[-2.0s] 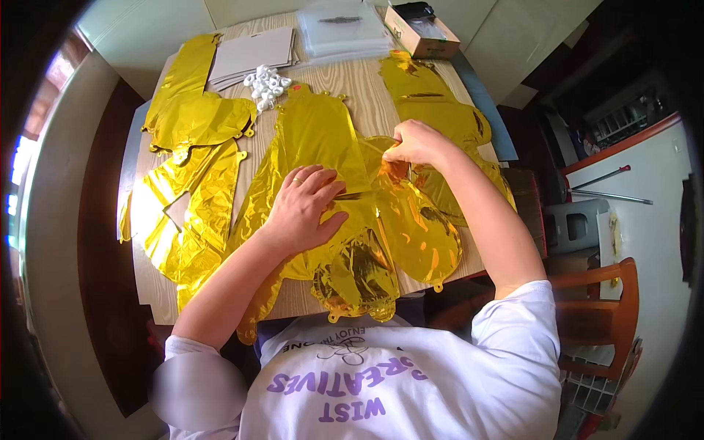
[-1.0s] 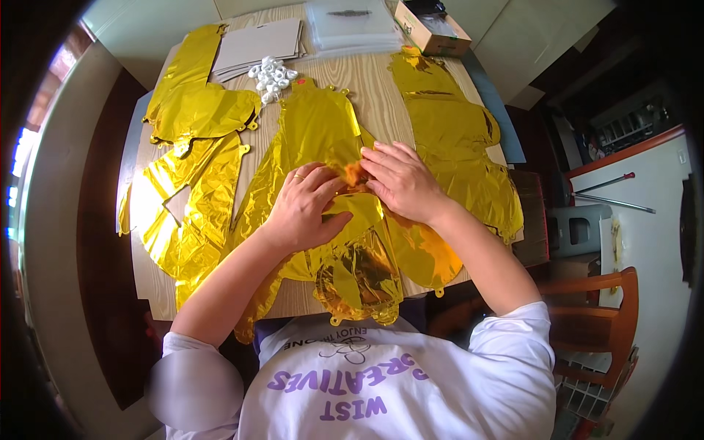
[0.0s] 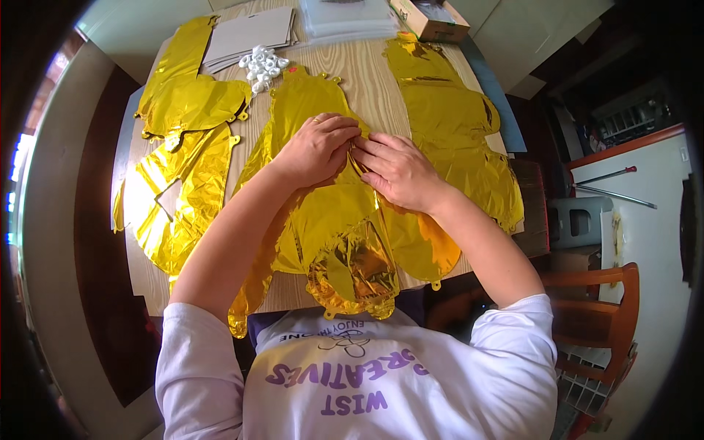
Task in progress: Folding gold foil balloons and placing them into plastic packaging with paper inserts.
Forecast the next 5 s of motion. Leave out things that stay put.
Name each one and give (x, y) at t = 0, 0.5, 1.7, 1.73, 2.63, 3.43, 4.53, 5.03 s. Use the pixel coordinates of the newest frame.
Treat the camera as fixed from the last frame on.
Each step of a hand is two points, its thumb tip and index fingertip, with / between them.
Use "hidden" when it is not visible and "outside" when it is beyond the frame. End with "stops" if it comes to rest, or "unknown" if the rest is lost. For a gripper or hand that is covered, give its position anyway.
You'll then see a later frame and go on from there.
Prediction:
gold foil letter balloon: (339, 196) (333, 199) (324, 198) (326, 197) (338, 209) (345, 211) (328, 202) (325, 204)
left hand: (344, 144)/(358, 129) (278, 184)/(283, 152) (278, 206)/(277, 173) (279, 206)/(278, 173) (351, 234)/(351, 166) (346, 236)/(347, 173) (314, 205)/(336, 170) (349, 169)/(360, 149)
right hand: (365, 175)/(356, 152) (366, 161)/(358, 146) (368, 177)/(360, 157) (368, 177)/(360, 157) (365, 174)/(362, 157) (424, 288)/(429, 282) (362, 215)/(364, 178) (360, 220)/(364, 179)

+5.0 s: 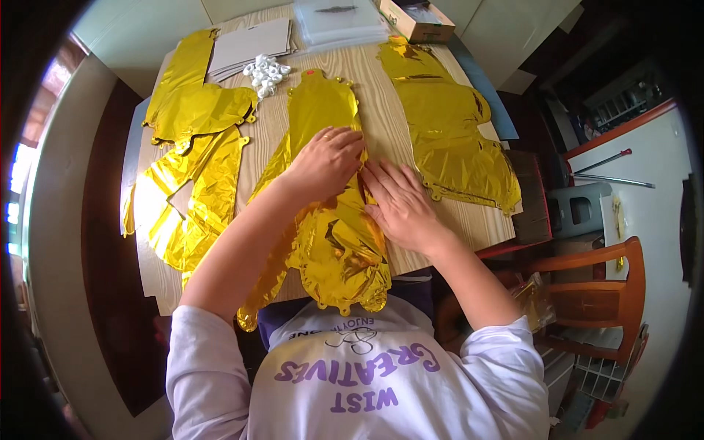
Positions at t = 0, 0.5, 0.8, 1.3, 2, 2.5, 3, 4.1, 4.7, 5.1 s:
left hand: (354, 162)/(362, 143) (364, 140)/(357, 122) (359, 131)/(353, 109) (355, 134)/(349, 111) (364, 167)/(371, 147) (363, 161)/(370, 142) (271, 320)/(288, 318) (310, 240)/(311, 205) (298, 223)/(302, 194) (287, 178)/(281, 147)
right hand: (366, 209)/(368, 171) (367, 210)/(366, 172) (366, 211)/(367, 172) (365, 210)/(366, 171) (376, 263)/(375, 214) (369, 223)/(366, 181) (361, 223)/(359, 183) (372, 215)/(365, 189) (317, 285)/(314, 265) (340, 287)/(326, 268)

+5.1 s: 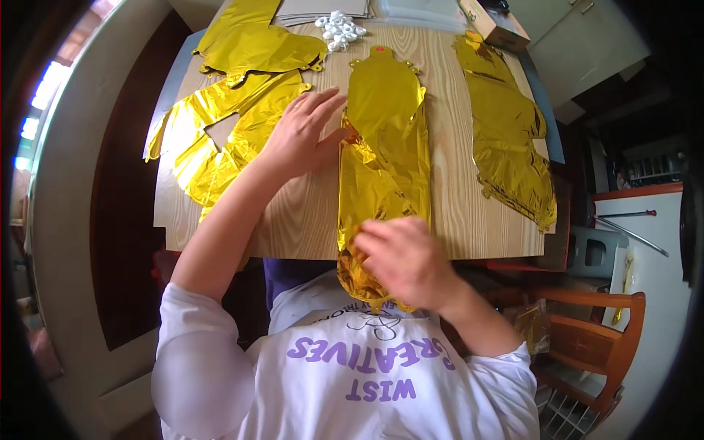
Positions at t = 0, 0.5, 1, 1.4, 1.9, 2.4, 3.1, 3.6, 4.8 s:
left hand: (342, 133)/(343, 101) (365, 228)/(368, 172) (365, 227)/(369, 171) (359, 222)/(371, 166) (343, 198)/(354, 168) (342, 163)/(347, 141) (345, 197)/(346, 151) (361, 208)/(358, 151) (366, 212)/(364, 155)
right hand: (373, 258)/(365, 235) (414, 199)/(414, 172) (391, 232)/(391, 207) (368, 257)/(363, 233) (349, 248)/(348, 225) (345, 259)/(341, 227) (421, 186)/(423, 159) (416, 182)/(418, 148) (406, 86)/(416, 84)

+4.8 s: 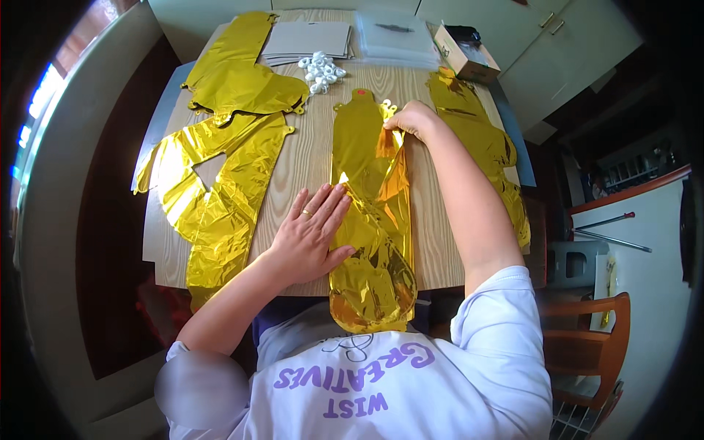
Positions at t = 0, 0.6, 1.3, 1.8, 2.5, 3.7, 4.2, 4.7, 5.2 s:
right hand: (385, 126)/(394, 124) (395, 130)/(408, 126) (393, 137)/(394, 124) (395, 139)/(398, 127) (347, 283)/(342, 264) (346, 285)/(333, 264) (411, 121)/(412, 107) (391, 120)/(392, 101) (383, 123)/(381, 103)

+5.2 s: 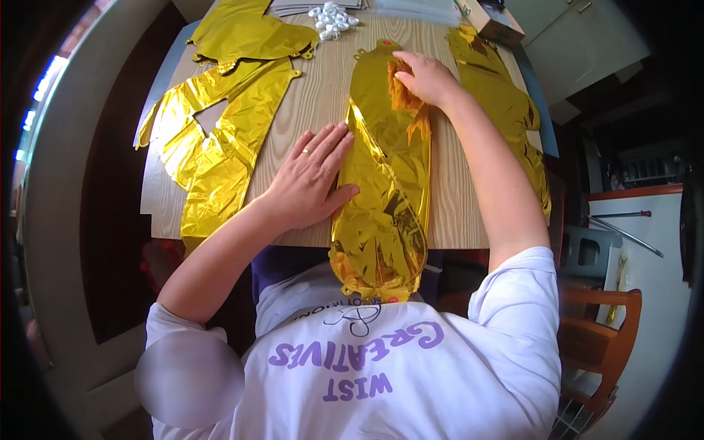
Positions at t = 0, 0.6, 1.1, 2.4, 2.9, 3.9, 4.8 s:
gold foil letter balloon: (384, 167) (383, 173) (383, 169) (388, 179) (395, 184) (395, 175) (396, 166)
right hand: (398, 73)/(396, 54) (398, 78)/(397, 59) (399, 81)/(400, 60) (422, 246)/(414, 254) (419, 287)/(407, 270) (422, 258)/(412, 252) (463, 258)/(465, 258)

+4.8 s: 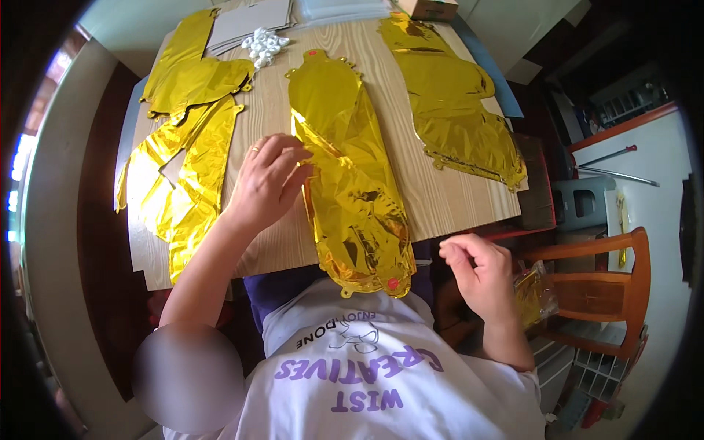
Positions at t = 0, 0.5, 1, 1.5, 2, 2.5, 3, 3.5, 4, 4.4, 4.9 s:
left hand: (309, 171)/(311, 151) (314, 183)/(313, 172) (296, 129)/(299, 123) (302, 119)/(306, 110) (370, 149)/(374, 134) (376, 128)/(365, 102) (375, 116)/(374, 96) (372, 146)/(376, 128) (340, 132)/(342, 110) (318, 192)/(315, 150) (325, 187)/(323, 147)
right hand: (437, 245)/(441, 244) (324, 242)/(316, 218) (331, 242)/(318, 218) (375, 219)/(378, 190) (377, 223)/(377, 195) (369, 224)/(376, 200) (372, 223)/(378, 200) (405, 240)/(402, 224) (401, 198)/(394, 173) (396, 198)/(389, 175) (395, 198)/(385, 173)

